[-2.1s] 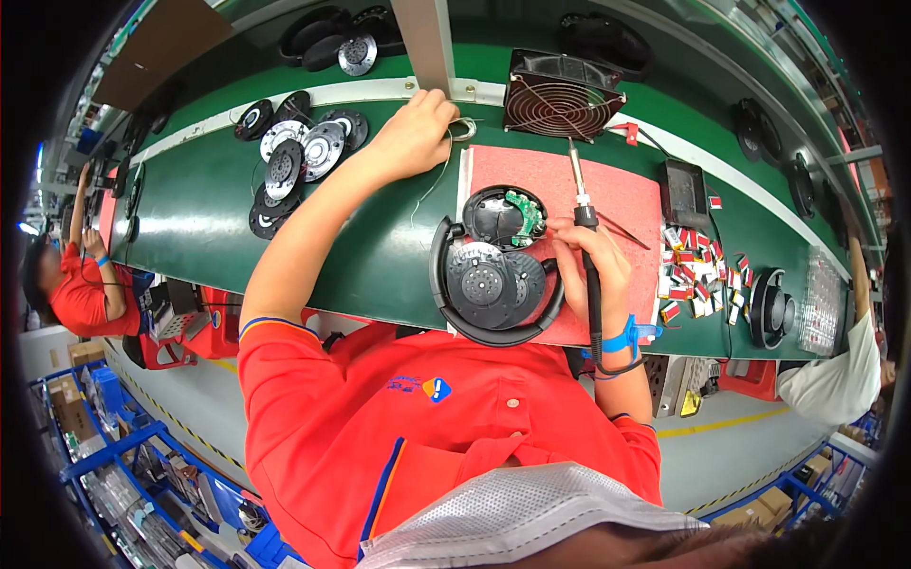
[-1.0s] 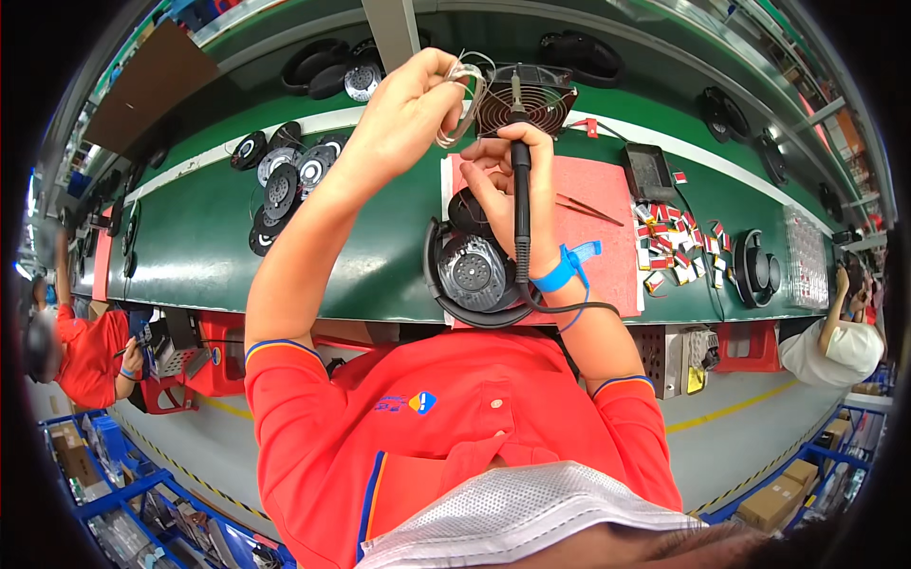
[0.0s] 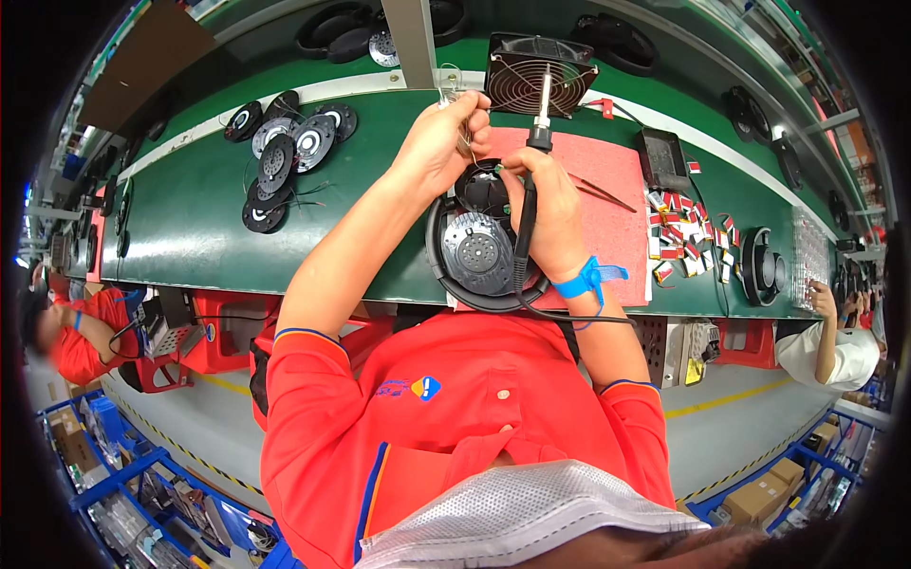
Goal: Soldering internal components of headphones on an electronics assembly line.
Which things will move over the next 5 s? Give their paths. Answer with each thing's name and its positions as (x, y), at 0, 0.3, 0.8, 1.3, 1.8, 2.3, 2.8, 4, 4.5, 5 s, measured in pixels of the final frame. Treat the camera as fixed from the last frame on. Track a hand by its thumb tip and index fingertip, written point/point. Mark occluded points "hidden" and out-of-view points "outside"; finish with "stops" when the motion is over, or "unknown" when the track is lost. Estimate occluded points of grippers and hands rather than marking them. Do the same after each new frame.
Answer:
soldering iron: (538, 149) (529, 152) (549, 152) (573, 200) (579, 198) (566, 165) (567, 187) (544, 211) stops
coil of solder wire: (450, 91) (456, 107) (462, 101) (446, 109) stops
left hand: (472, 90)/(487, 104) (491, 103)/(495, 121) (466, 126)/(466, 98) (498, 194)/(497, 184) (517, 212)/(514, 205) (515, 194)/(516, 191) (500, 184)/(499, 177) (478, 184)/(480, 183) stops
right hand: (508, 177)/(517, 157) (506, 177)/(509, 162) (531, 171)/(530, 161) (558, 220)/(558, 210) (551, 218)/(558, 208) (527, 197)/(542, 178) (537, 213)/(544, 193) (542, 211)/(540, 214) (546, 205)/(539, 211) (549, 208)/(543, 214)

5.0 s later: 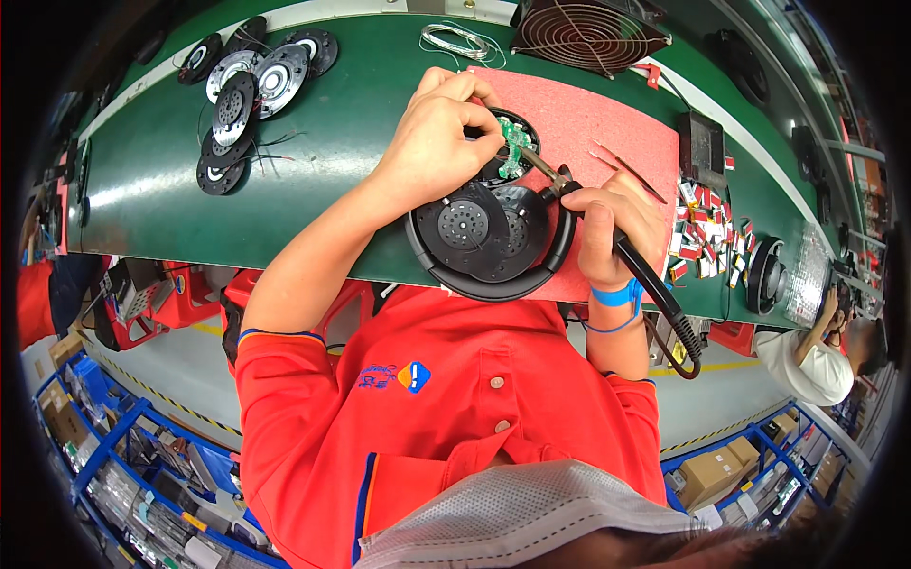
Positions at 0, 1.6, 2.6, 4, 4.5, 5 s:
soldering iron: (575, 196) (571, 196) (573, 202) (555, 266) (793, 217) (758, 102)
black headphones: (491, 209) (491, 209) (491, 209) (486, 195) (766, 154) (765, 83)
round black speaker plate: (464, 223) (462, 223) (461, 218) (457, 207) (779, 176) hidden
left hand: (491, 140)/(495, 138) (492, 142)/(493, 137) (490, 143)/(494, 136) (484, 44)/(487, 31) outside unknown
right hand: (583, 195)/(574, 200) (574, 193)/(564, 202) (587, 197)/(574, 203) (524, 296)/(539, 287) (770, 219)/(782, 214) (758, 107)/(765, 92)

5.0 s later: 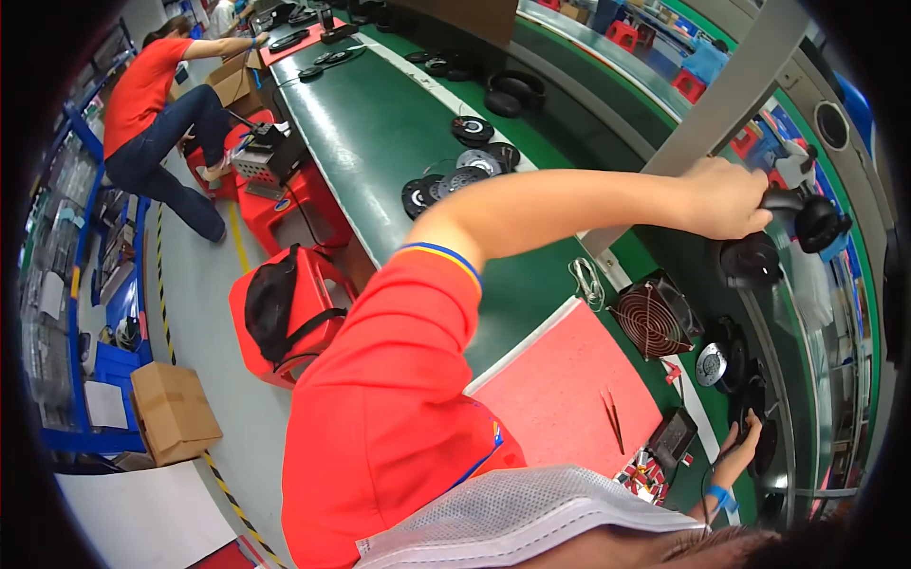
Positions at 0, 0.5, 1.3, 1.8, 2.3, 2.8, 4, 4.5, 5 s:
soldering iron: (742, 424) (651, 446) (601, 404) (608, 401) (636, 402) (636, 398) (627, 396) (633, 434) (596, 430)
black headphones: (780, 230) (542, 372) (532, 396) stops
round black speaker plate: (458, 182) (458, 182) (477, 180) (492, 242) (508, 367) (519, 371) (508, 373) (499, 365) (497, 365)
left hand: (760, 219)/(738, 204) (524, 334)/(526, 314) (465, 216)/(489, 219) (519, 245)/(521, 243) (572, 383)/(570, 378) (594, 383)/(593, 382) (586, 376)/(585, 375) (577, 367)/(577, 363) (576, 366)/(576, 363)
right hand: (739, 428)/(750, 417) (621, 453)/(632, 447) (574, 411)/(584, 400) (576, 408)/(588, 396) (593, 395)/(618, 395) (595, 392)/(618, 392) (590, 390)/(608, 390) (608, 436)/(623, 425) (602, 429)/(591, 429)

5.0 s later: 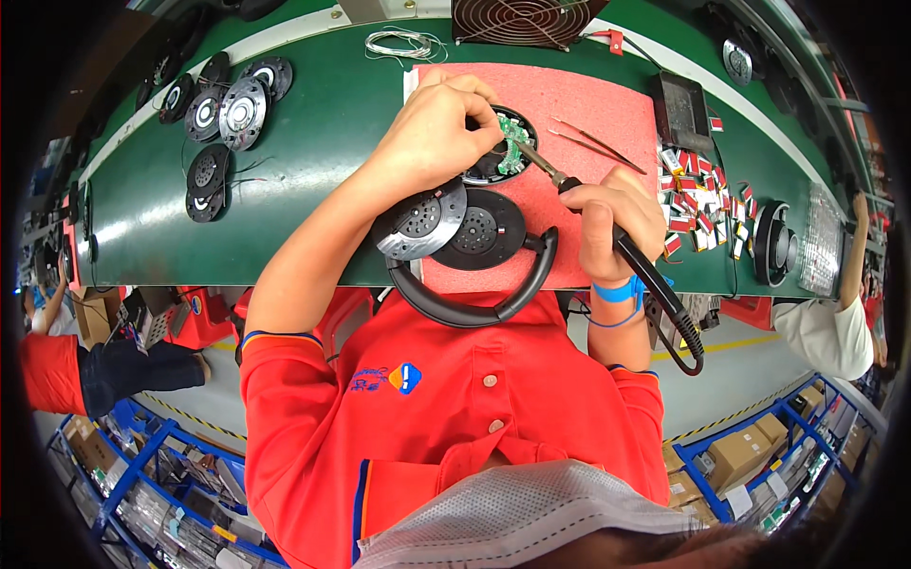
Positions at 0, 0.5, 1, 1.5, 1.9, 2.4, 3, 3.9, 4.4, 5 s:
soldering iron: (581, 198) (573, 192) (575, 192) (588, 198) (583, 198) (579, 198) (580, 198) (581, 199) (604, 196) (605, 171)

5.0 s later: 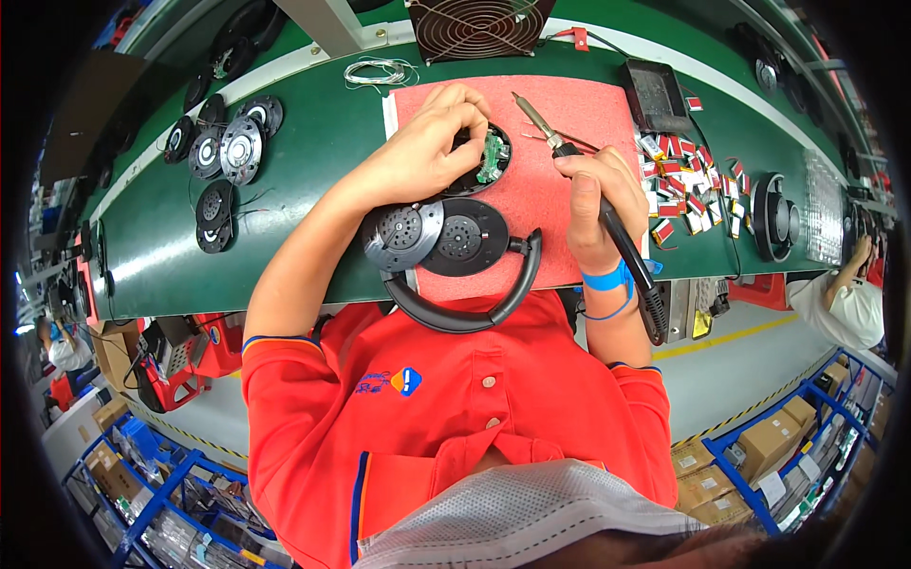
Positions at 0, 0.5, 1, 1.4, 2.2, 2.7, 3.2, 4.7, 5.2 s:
soldering iron: (574, 164) (575, 194) (552, 202) (548, 201) (558, 200) (555, 199) (547, 197) (555, 207) (547, 202)
right hand: (575, 168)/(564, 160) (588, 193)/(569, 193) (555, 195)/(546, 205) (548, 193)/(542, 203) (563, 196)/(553, 203) (559, 193)/(550, 201) (547, 189)/(541, 199) (560, 202)/(550, 209) (548, 195)/(540, 202)

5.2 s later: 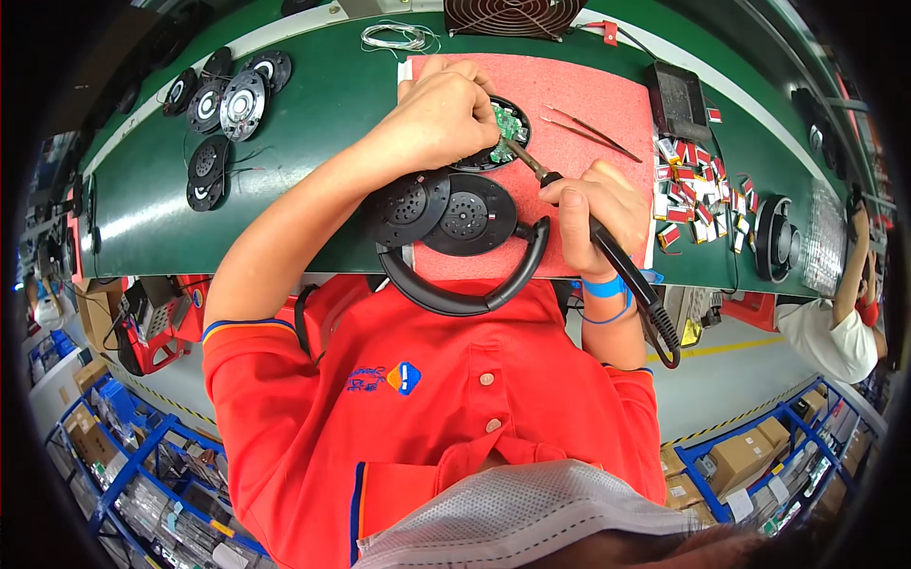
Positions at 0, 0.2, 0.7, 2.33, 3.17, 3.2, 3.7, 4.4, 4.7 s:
soldering iron: (562, 192) (569, 193) (543, 279) (640, 131) (557, 129) (556, 130) (570, 141) (583, 103) (607, 111)
black headphones: hidden hidden outside (478, 179) (487, 178) (486, 178) (490, 193) (484, 187) (484, 187)
round black speaker plate: (209, 161) (209, 161) (209, 161) (209, 161) (208, 162) (210, 163) (284, 170) (392, 128) (317, 163)
round black speaker plate: (206, 192) (206, 192) (206, 192) (206, 192) (206, 192) (206, 192) (286, 191) (351, 230) (351, 230)
left hand: (487, 132)/(480, 125) (483, 130)/(479, 125) outside (452, 125)/(440, 92) (253, 176)/(251, 168) (252, 178)/(250, 170) (299, 129)/(298, 118) (433, 82)/(429, 83) (423, 98)/(425, 100)
right hand: (565, 184)/(554, 191) (574, 191)/(560, 191) (529, 304)/(528, 296) (628, 149)/(622, 131) (540, 169)/(531, 141) (540, 169)/(531, 142) (548, 168)/(540, 146) (525, 145)/(545, 110) (549, 149)/(575, 119)

